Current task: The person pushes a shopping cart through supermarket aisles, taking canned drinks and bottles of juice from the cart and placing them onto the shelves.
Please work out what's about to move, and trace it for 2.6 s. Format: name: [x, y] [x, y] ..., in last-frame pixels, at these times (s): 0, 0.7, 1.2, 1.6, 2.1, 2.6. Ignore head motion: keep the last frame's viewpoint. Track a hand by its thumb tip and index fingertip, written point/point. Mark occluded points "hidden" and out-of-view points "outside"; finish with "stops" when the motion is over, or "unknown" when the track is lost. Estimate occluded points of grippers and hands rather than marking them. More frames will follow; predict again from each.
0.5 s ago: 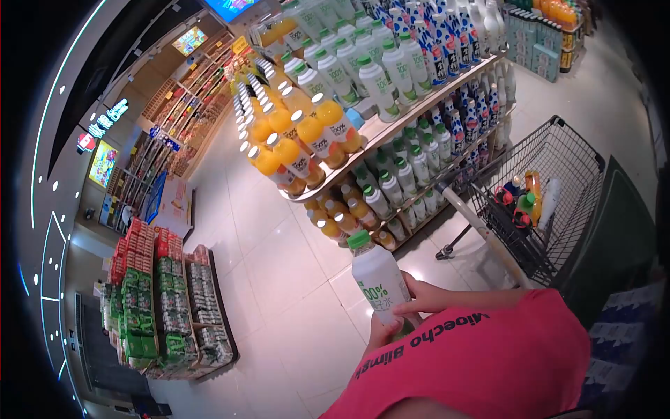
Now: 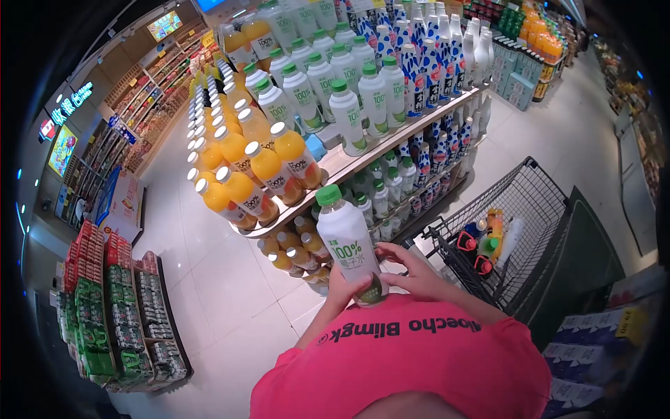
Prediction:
white coconut water bottle with green cap: [349, 246] [329, 128] [327, 126] [323, 125] [323, 125] [326, 131]
left hand: [369, 279]/[358, 251] [346, 150]/[321, 135] [344, 150]/[315, 139] [340, 145]/[310, 139] [338, 144]/[307, 139] [365, 190]/[346, 164]
right hand: [385, 279]/[380, 247] [423, 244]/[422, 240] [426, 242]/[425, 238] [422, 244]/[422, 238] [427, 241]/[425, 237] [465, 264]/[466, 260]

